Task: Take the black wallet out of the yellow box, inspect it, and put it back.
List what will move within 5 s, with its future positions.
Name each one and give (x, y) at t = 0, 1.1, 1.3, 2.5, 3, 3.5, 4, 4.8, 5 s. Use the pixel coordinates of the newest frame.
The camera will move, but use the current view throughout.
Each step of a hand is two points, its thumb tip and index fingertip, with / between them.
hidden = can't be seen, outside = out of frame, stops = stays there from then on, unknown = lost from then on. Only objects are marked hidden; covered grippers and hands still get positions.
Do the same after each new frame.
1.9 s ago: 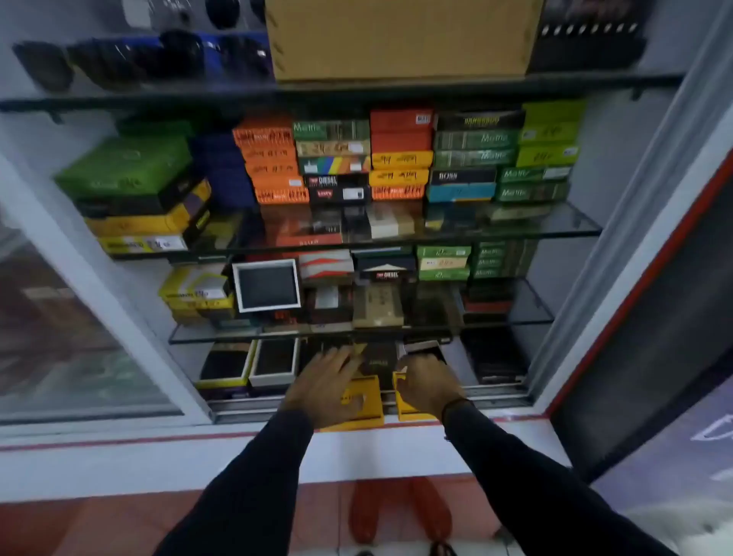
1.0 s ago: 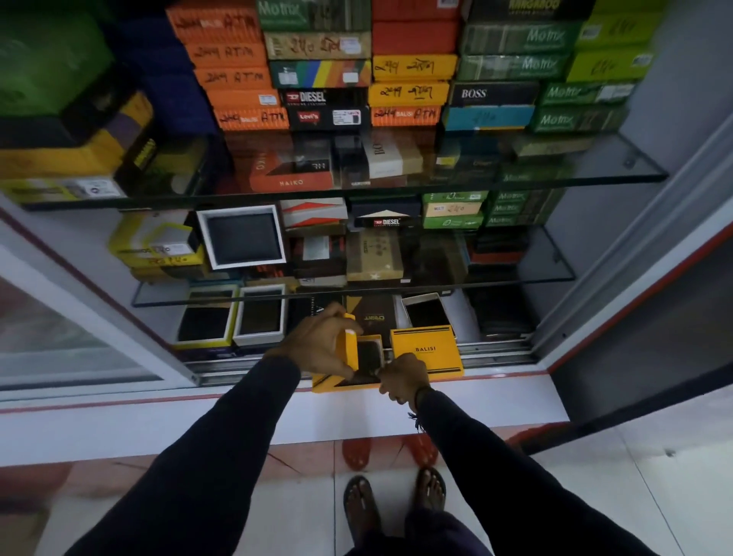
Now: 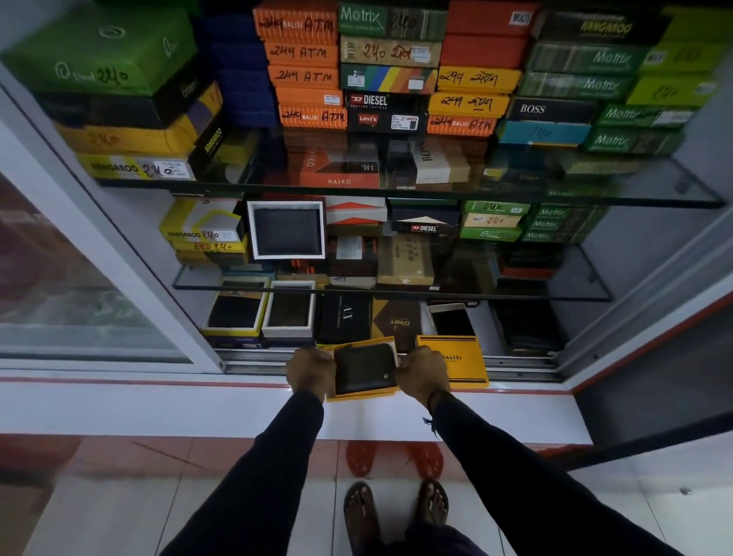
black wallet: (365, 368) (359, 365) (370, 351) (366, 338) (360, 329) (360, 335) (385, 355) (375, 348) (367, 358)
left hand: (332, 356)/(328, 359) (346, 401)/(346, 351) (347, 382)/(343, 332) (331, 330)/(346, 326) (353, 340)/(352, 332) (319, 342)/(332, 337) (350, 359)/(362, 334) (346, 366)/(346, 344) (346, 359)/(345, 354)
right hand: (396, 369)/(401, 371) (360, 351)/(378, 342) (385, 336)/(392, 330) (390, 329)/(381, 324) (362, 345)/(383, 332) (407, 334)/(435, 318) (392, 327)/(387, 329) (404, 358)/(397, 338) (395, 369)/(400, 362)

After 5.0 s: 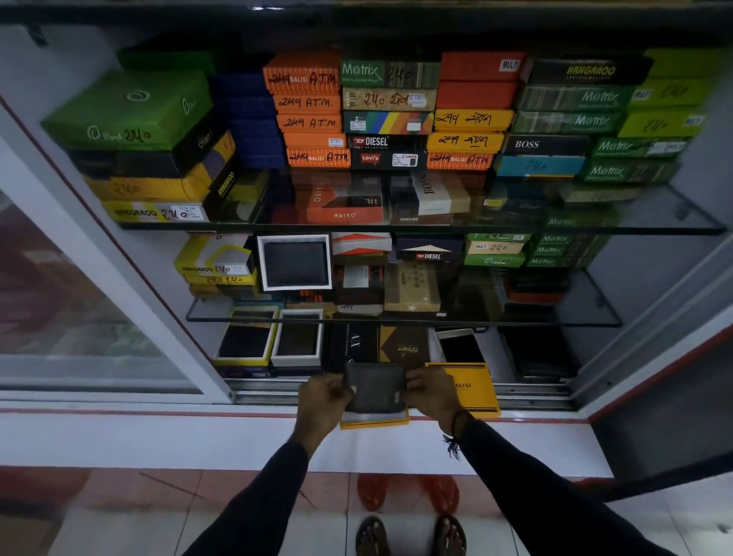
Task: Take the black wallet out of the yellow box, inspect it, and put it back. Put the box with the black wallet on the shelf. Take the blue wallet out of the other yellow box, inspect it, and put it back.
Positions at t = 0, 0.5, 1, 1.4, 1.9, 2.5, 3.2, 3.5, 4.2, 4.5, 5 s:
yellow wallet box: (374, 413) (375, 401) (409, 328) (404, 264) stops
black wallet: (374, 387) (372, 396) (406, 325) (403, 264) stops
yellow wallet box: (467, 390) (467, 390) (467, 390) (467, 390) (467, 390) (462, 387) (454, 390) (438, 383) (404, 395) (402, 395) (407, 410)
blue wallet: hidden hidden hidden hidden hidden hidden (449, 389) (432, 378) (399, 393) (397, 393) (408, 382)
left hand: (354, 389)/(352, 384) (354, 401)/(349, 407) (386, 317)/(374, 315) (381, 261)/(372, 259) (391, 304)/(392, 299) (485, 431)/(486, 366) (439, 394)/(435, 365) (359, 374)/(349, 350) (377, 408)/(375, 391) (385, 431)/(378, 380) (389, 417)/(384, 365)
right hand: (403, 399)/(408, 391) (387, 396)/(398, 389) (423, 322)/(445, 317) (415, 263)/(434, 254) (474, 285)/(476, 290) (499, 404)/(490, 403) (468, 413)/(470, 412) (457, 393)/(465, 405) (438, 395)/(440, 405) (410, 399)/(419, 381) (424, 370)/(427, 360)

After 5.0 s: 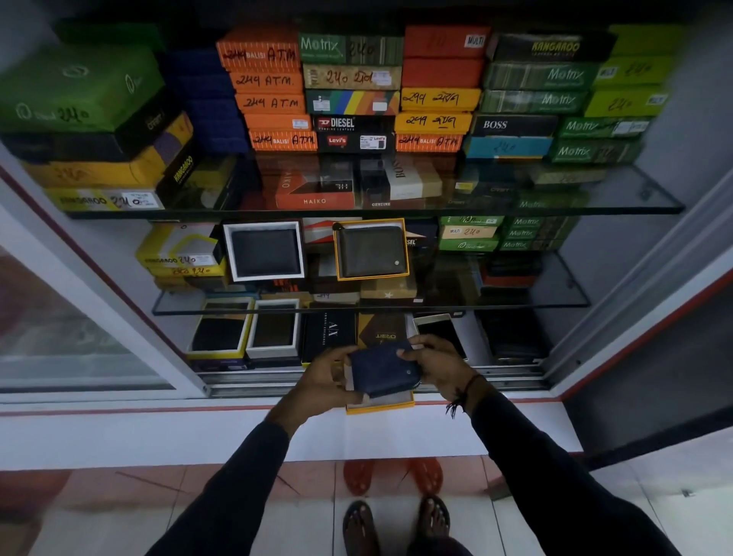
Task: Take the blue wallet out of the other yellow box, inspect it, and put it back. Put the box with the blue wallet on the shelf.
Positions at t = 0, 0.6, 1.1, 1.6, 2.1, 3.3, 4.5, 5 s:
yellow wallet box: (380, 395) (381, 396) (381, 396) (381, 396) (381, 396) (381, 396) (434, 345) (478, 248)
blue wallet: (384, 368) (384, 357) (360, 356) (365, 357) (368, 364) (381, 368) (429, 343) (464, 251)
left hand: (365, 403)/(359, 352) (359, 377)/(375, 360) (344, 376)/(343, 354) (354, 387)/(352, 362) (342, 384)/(354, 359) (350, 387)/(352, 367) (407, 344)/(399, 348) (442, 252)/(433, 253)
right hand: (399, 356)/(403, 346) (384, 366)/(374, 363) (403, 362)/(396, 359) (361, 384)/(361, 381) (412, 351)/(407, 349) (409, 378)/(402, 360) (450, 343)/(463, 347) (483, 253)/(493, 256)

